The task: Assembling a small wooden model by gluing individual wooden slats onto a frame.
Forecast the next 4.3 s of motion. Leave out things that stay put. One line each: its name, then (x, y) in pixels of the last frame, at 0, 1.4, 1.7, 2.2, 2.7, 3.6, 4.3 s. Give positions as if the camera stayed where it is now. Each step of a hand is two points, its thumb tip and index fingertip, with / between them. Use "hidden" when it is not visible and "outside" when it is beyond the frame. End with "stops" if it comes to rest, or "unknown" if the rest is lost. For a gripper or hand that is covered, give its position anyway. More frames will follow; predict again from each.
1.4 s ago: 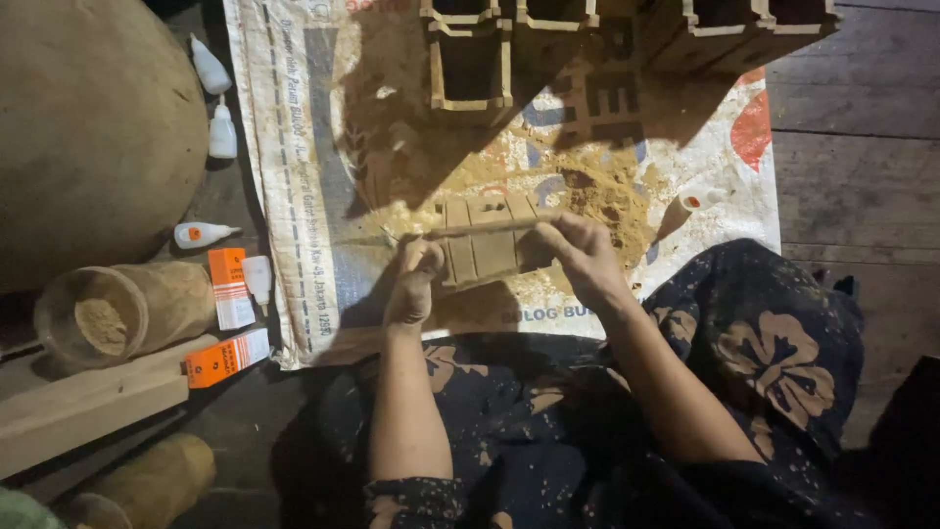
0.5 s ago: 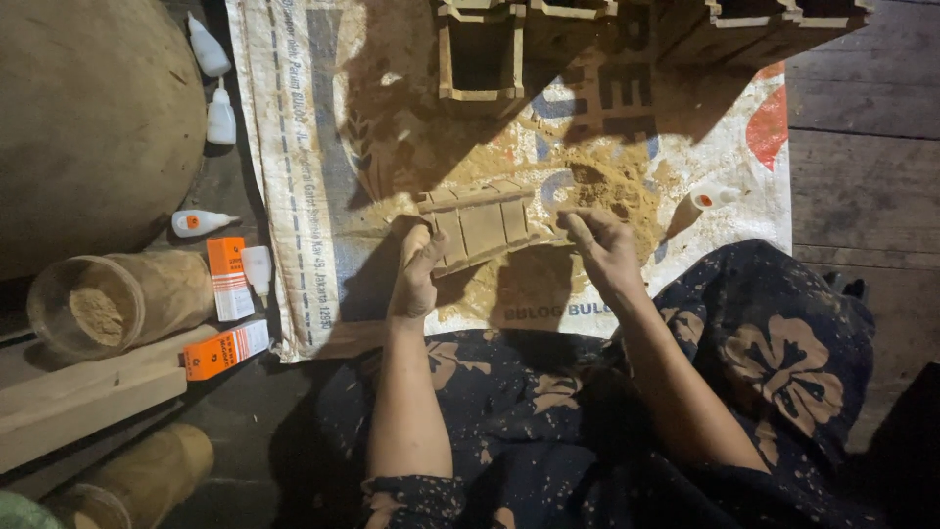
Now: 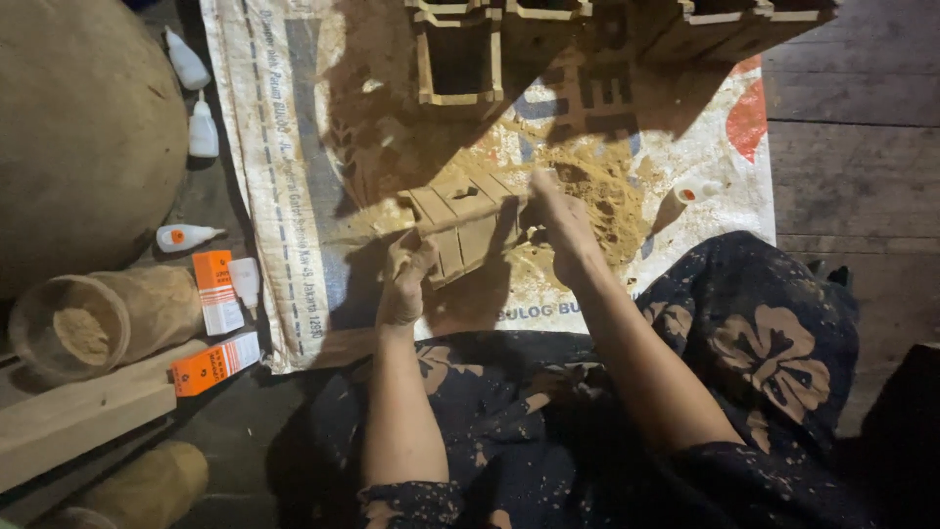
left hand: (430, 241)/(444, 237) (458, 234)/(455, 231) (447, 250)/(441, 250) (452, 247)/(446, 249) (454, 244)/(449, 244) (451, 246)/(448, 238) (431, 230)/(454, 230)
right hand: (537, 172)/(523, 211) (567, 222)/(565, 211) (516, 228)/(521, 216) (507, 229)/(523, 206) (520, 242)/(514, 208) (525, 247)/(491, 236) (521, 211)/(526, 225)

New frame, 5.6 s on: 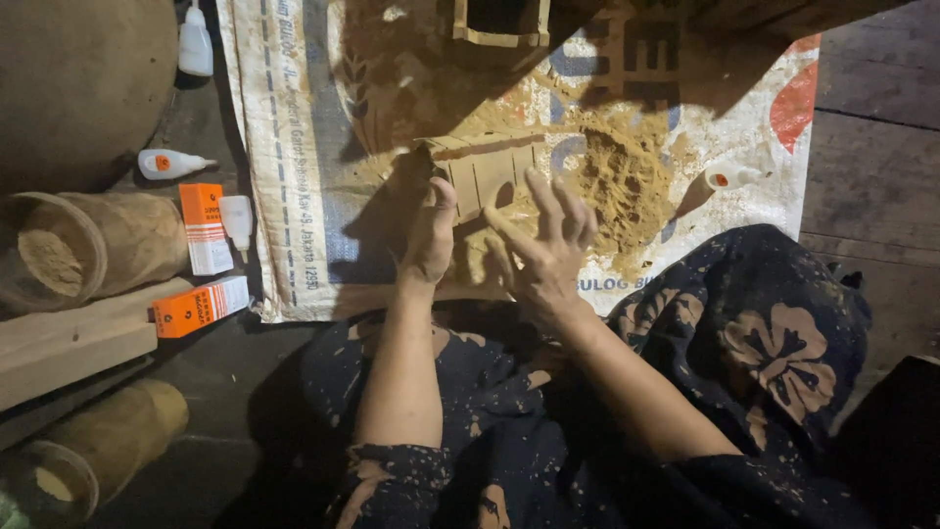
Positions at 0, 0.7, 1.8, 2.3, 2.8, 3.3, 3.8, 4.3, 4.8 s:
left hand: (445, 152)/(455, 140) (441, 155)/(448, 148) (442, 161)/(444, 146) (442, 162)/(453, 130) (417, 173)/(447, 132) (428, 171)/(451, 129) (438, 178)/(468, 142) (415, 178)/(445, 130) (424, 187)/(461, 133)
right hand: (486, 233)/(485, 207) (521, 207)/(530, 188) (526, 186)/(533, 206) (463, 237)/(468, 210) (485, 234)/(491, 195) (569, 191)/(571, 171) (516, 187)/(527, 206) (470, 233)/(465, 216) (454, 246)/(448, 222)

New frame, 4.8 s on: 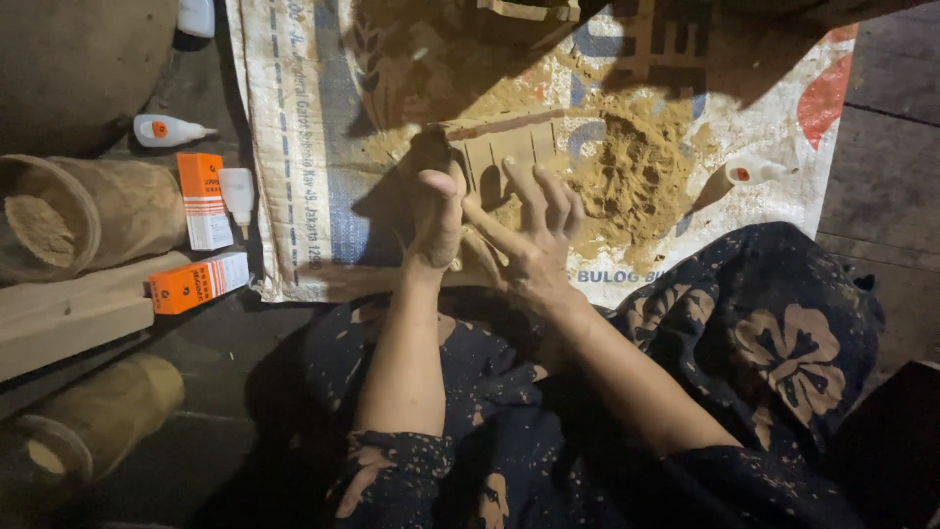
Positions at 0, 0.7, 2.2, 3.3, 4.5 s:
left hand: (440, 168)/(478, 111) (430, 174)/(466, 128) (427, 167)/(450, 111) (466, 167)/(467, 118) (449, 163)/(459, 111)
right hand: (465, 230)/(460, 205) (598, 176)/(602, 189) (584, 187)/(541, 177) (555, 186)/(537, 186) (539, 195)/(514, 187)

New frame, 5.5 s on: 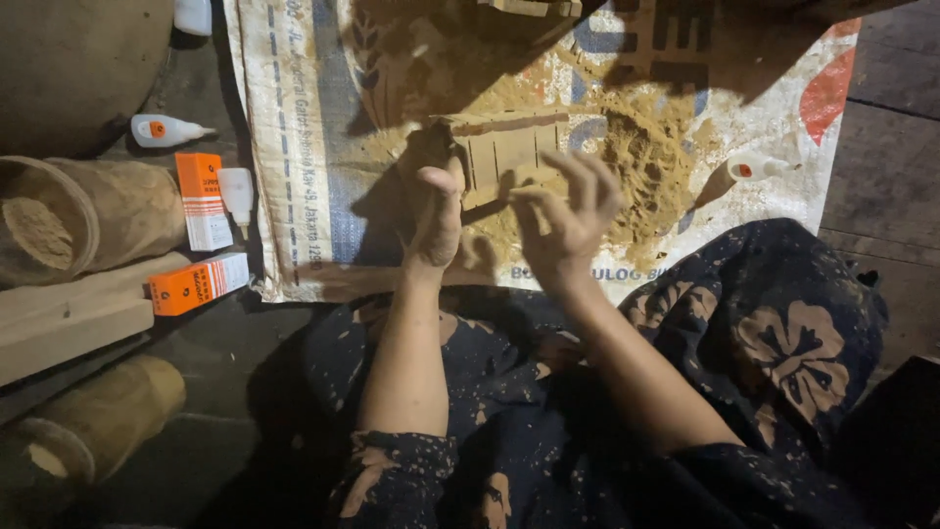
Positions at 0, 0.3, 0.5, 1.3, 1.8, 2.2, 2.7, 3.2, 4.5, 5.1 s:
left hand: (456, 160)/(473, 121) (442, 153)/(464, 111) (449, 165)/(478, 114) (454, 155)/(461, 103) (465, 175)/(475, 129) (443, 167)/(469, 110) (456, 171)/(477, 123) (460, 152)/(471, 105) (416, 178)/(455, 146) (464, 163)/(465, 116)
right hand: (516, 182)/(524, 197) (483, 201)/(460, 202) (506, 196)/(480, 183) (607, 185)/(607, 191) (529, 178)/(522, 185) (548, 185)/(515, 177) (543, 196)/(514, 179) (605, 186)/(600, 184) (632, 162)/(625, 157) (547, 164)/(543, 171)

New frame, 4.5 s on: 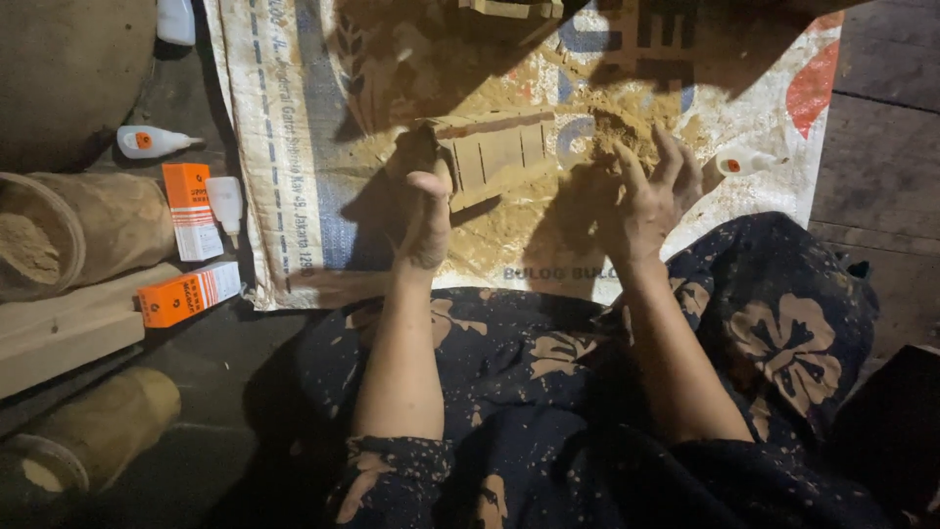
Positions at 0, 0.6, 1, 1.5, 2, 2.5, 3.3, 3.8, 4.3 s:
left hand: (403, 182)/(442, 148) (448, 167)/(450, 119) (456, 167)/(449, 120) (433, 174)/(449, 115) (440, 176)/(448, 119) (441, 162)/(444, 110) (418, 142)/(453, 103) (427, 170)/(448, 121) (430, 164)/(444, 145)
right hand: (619, 159)/(611, 155) (534, 164)/(530, 172) (531, 191)/(517, 181) (526, 203)/(515, 189) (508, 201)/(512, 166) (512, 212)/(516, 205) (577, 175)/(581, 169) (564, 172)/(569, 172) (546, 164)/(561, 153)

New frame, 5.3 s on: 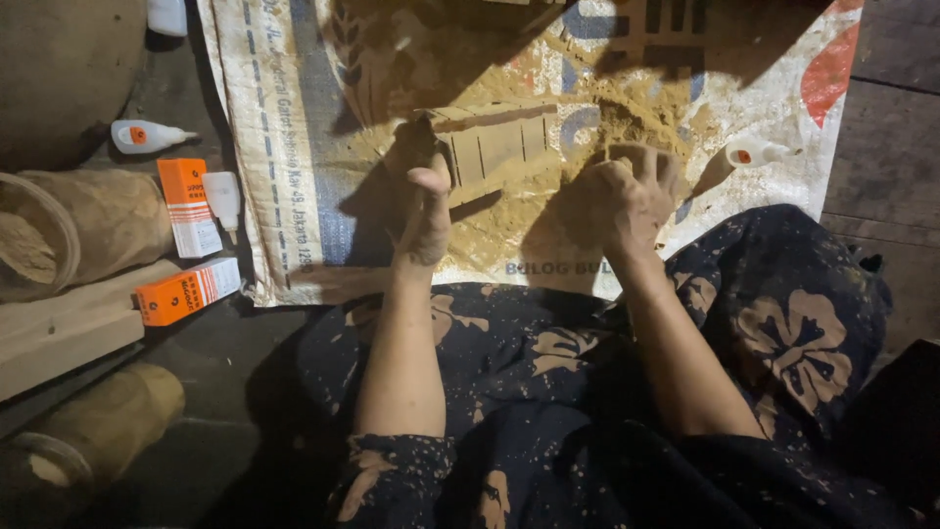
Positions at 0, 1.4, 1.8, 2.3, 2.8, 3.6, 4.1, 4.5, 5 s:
left hand: (402, 171)/(443, 138) (420, 163)/(450, 116) (430, 160)/(457, 109) (426, 167)/(450, 115) (434, 167)/(449, 115) (433, 183)/(454, 141) (406, 153)/(450, 100) (414, 153)/(463, 102) (415, 171)/(395, 141)
right hand: (597, 167)/(600, 171) (532, 194)/(534, 177) (589, 177)/(594, 189) (500, 170)/(496, 174) (486, 213)/(483, 202) (581, 173)/(585, 189) (466, 183)/(463, 195) (471, 217)/(446, 204) (559, 198)/(571, 184)

